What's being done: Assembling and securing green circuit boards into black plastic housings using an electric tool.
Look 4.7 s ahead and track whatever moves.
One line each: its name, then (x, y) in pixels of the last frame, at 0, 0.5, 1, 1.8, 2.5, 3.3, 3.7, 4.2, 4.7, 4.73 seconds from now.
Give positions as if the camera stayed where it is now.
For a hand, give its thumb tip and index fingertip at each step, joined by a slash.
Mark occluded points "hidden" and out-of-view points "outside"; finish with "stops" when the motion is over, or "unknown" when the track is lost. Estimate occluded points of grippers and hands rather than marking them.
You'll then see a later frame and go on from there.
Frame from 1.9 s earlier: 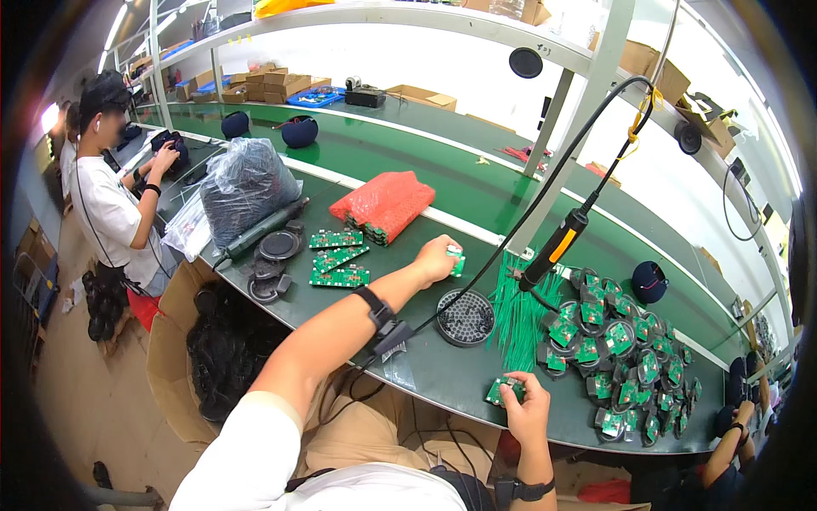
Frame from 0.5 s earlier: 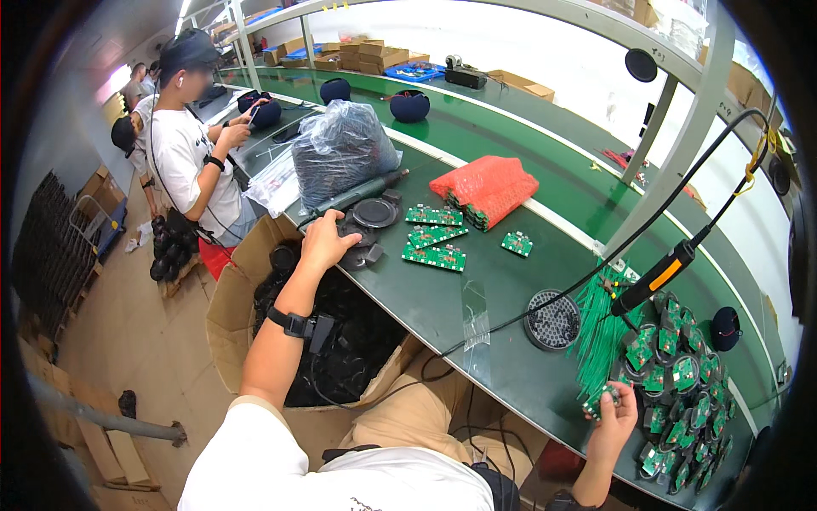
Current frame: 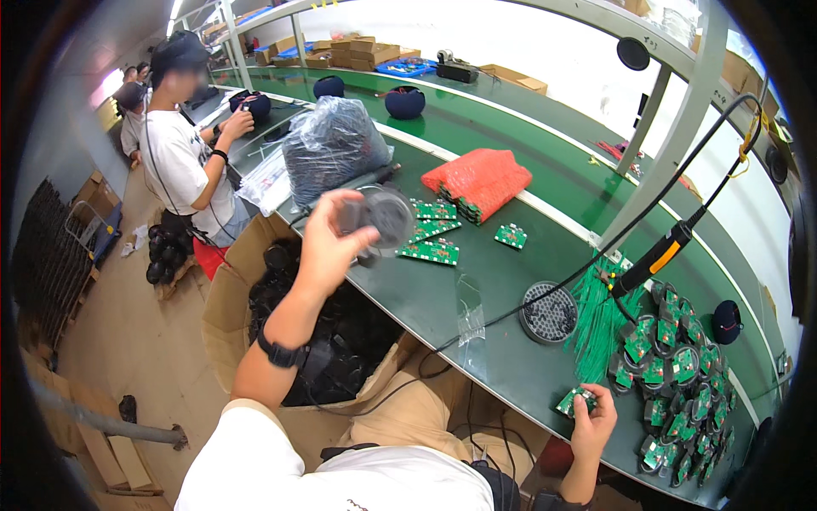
small green circuit board: (576, 402) (574, 392) (575, 396) (571, 405) (570, 404) (535, 418) (519, 438) (534, 389) (540, 385) (541, 386)
round black plastic housing: (378, 218) (524, 381) (530, 388) (532, 395) (536, 383) stops
left hand: (375, 237)/(362, 199) (517, 378)/(539, 342) (523, 381)/(550, 353) (515, 388)/(534, 360) (527, 430)/(541, 391) (521, 418)/(523, 418) (504, 448)/(507, 438) (498, 411)/(535, 372) (505, 407)/(535, 379) (506, 409)/(536, 380)
right hand: (576, 397)/(582, 387) (571, 404)/(588, 376) (577, 401)/(593, 383) (577, 404)/(588, 390) (578, 404)/(581, 393) (545, 426)/(555, 411) (523, 442)/(540, 430) (538, 391)/(547, 380) (533, 422)/(545, 397) (533, 423)/(545, 398)

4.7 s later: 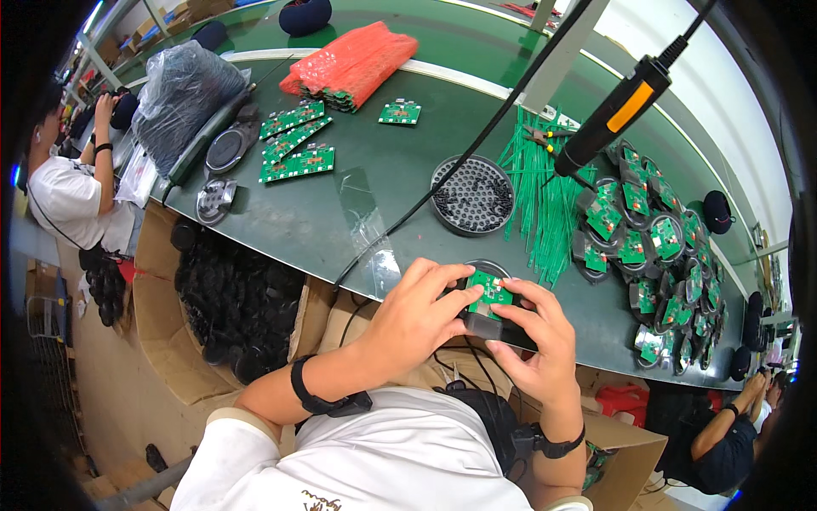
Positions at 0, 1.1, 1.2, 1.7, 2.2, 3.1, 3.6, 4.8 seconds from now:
round black plastic housing: (486, 296) (491, 305) (496, 305) (498, 306) (500, 308) (499, 310) (492, 301) (486, 289)
left hand: (453, 330)/(478, 289) (473, 324)/(480, 288) (476, 319)/(482, 285) (474, 309)/(489, 284) (471, 306)/(495, 281) (473, 304)/(488, 289) (460, 299)/(485, 282) (482, 354)/(485, 307)
right hand: (491, 343)/(497, 310) (499, 330)/(502, 299) (505, 317)/(507, 289) (500, 313)/(508, 292) (500, 314)/(510, 295) (506, 312)/(508, 296) (505, 311)/(505, 292) (493, 299)/(497, 287)

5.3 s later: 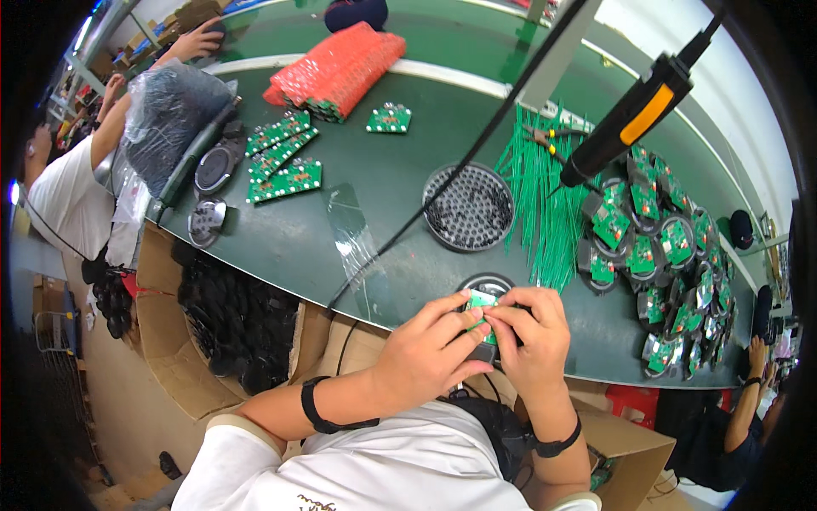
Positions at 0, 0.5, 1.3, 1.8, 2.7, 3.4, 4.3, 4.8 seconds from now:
black and orange electric screwdriver: (627, 120) (627, 120) (655, 262) (647, 279) (610, 285) (599, 268) (588, 278) (567, 290)
left hand: (481, 370)/(484, 324) (484, 223)/(481, 210) (500, 218)/(499, 212) (468, 301)/(472, 290) (476, 310)/(473, 291) (480, 367)/(481, 321) stops
right hand: (493, 319)/(495, 310) (576, 177)/(600, 157) (619, 277)/(604, 209) (599, 293)/(593, 237) (526, 257)/(561, 225) (509, 246)/(554, 222) (501, 258)/(550, 229) (481, 267)/(522, 248)

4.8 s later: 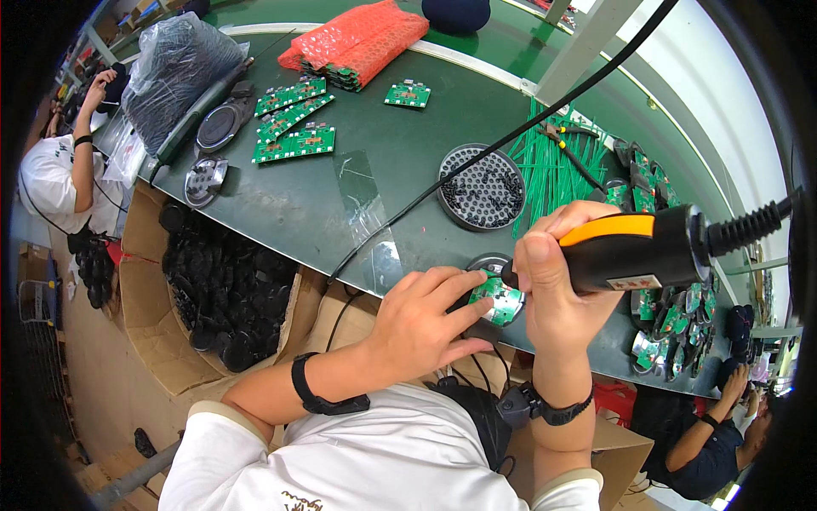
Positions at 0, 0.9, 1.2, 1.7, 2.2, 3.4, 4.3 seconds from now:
small green circuit board: (498, 298) (527, 341) (540, 345) (678, 319) hidden hidden hidden
round black plastic housing: (493, 293) (520, 347) (530, 353) (676, 330) hidden hidden hidden
round black plastic housing: (218, 126) (218, 126) (218, 126) (218, 126) (218, 126) (208, 120) (519, 285)
black and orange electric screwdriver: (613, 253) (692, 109) stops
left hand: (480, 350)/(485, 302) (506, 364)/(514, 327) (495, 351)/(523, 332) (468, 323)/(490, 297) (469, 316)/(478, 308) (215, 107)/(213, 108) (300, 156)/(299, 144)
right hand: (507, 240)/(547, 226) (529, 348)/(542, 335) (540, 356)/(556, 345) (667, 356)/(680, 354) (703, 358)/(705, 357) (503, 357)/(503, 356) (538, 285)/(549, 267)

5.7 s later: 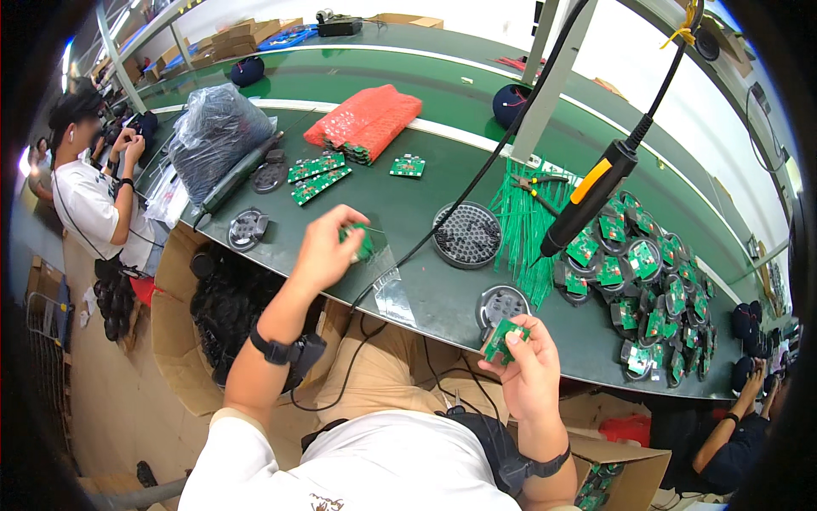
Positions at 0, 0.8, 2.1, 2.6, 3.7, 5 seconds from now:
round black plastic housing: (503, 312) (503, 312) (504, 343) (501, 349) stops
small green circuit board: (503, 340) (519, 355) (507, 329) (505, 334) stops
small green circuit board: (356, 241) (341, 234) stops
left hand: (364, 235)/(366, 225) (476, 367)/(480, 328) (492, 354)/(497, 326) (486, 363)/(501, 335) (485, 358)/(496, 336) (487, 352)/(491, 333)
right hand: (506, 335)/(510, 319) (524, 359)/(535, 345) (505, 355)/(512, 333) (519, 347)/(512, 335) (516, 350)/(510, 341) (501, 362)/(507, 342)

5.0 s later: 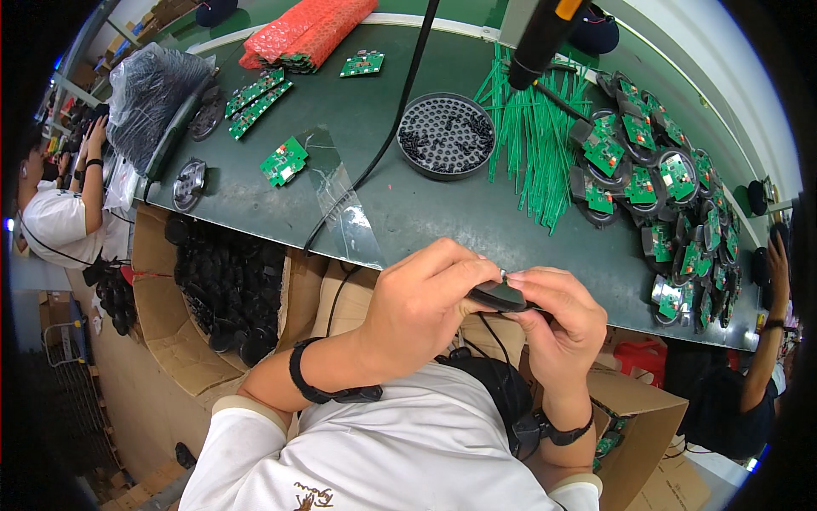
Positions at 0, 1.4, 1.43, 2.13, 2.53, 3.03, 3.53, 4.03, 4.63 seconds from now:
round black plastic housing: (499, 296) (489, 248) stops
small green circuit board: (503, 281) (487, 251) (487, 251) (491, 258) stops
black and orange electric screwdriver: (546, 32) (546, 32) (546, 32) (609, 56) (669, 160) (657, 157) (652, 157) (636, 157) (605, 156)
left hand: (486, 296)/(489, 272) (482, 317)/(486, 267) (483, 316)/(486, 267) (463, 143)/(457, 142) (462, 169)/(464, 158) (475, 242)/(484, 224) (482, 246)/(486, 229) (485, 289)/(483, 237) (486, 313)/(485, 256)
right hand: (504, 307)/(512, 283) (503, 261)/(510, 240) (503, 261)/(509, 239) (574, 73)/(587, 38) (617, 158)/(603, 118) (563, 140)/(587, 113) (571, 130)/(580, 114) (538, 142)/(574, 122) (502, 152)/(540, 136)

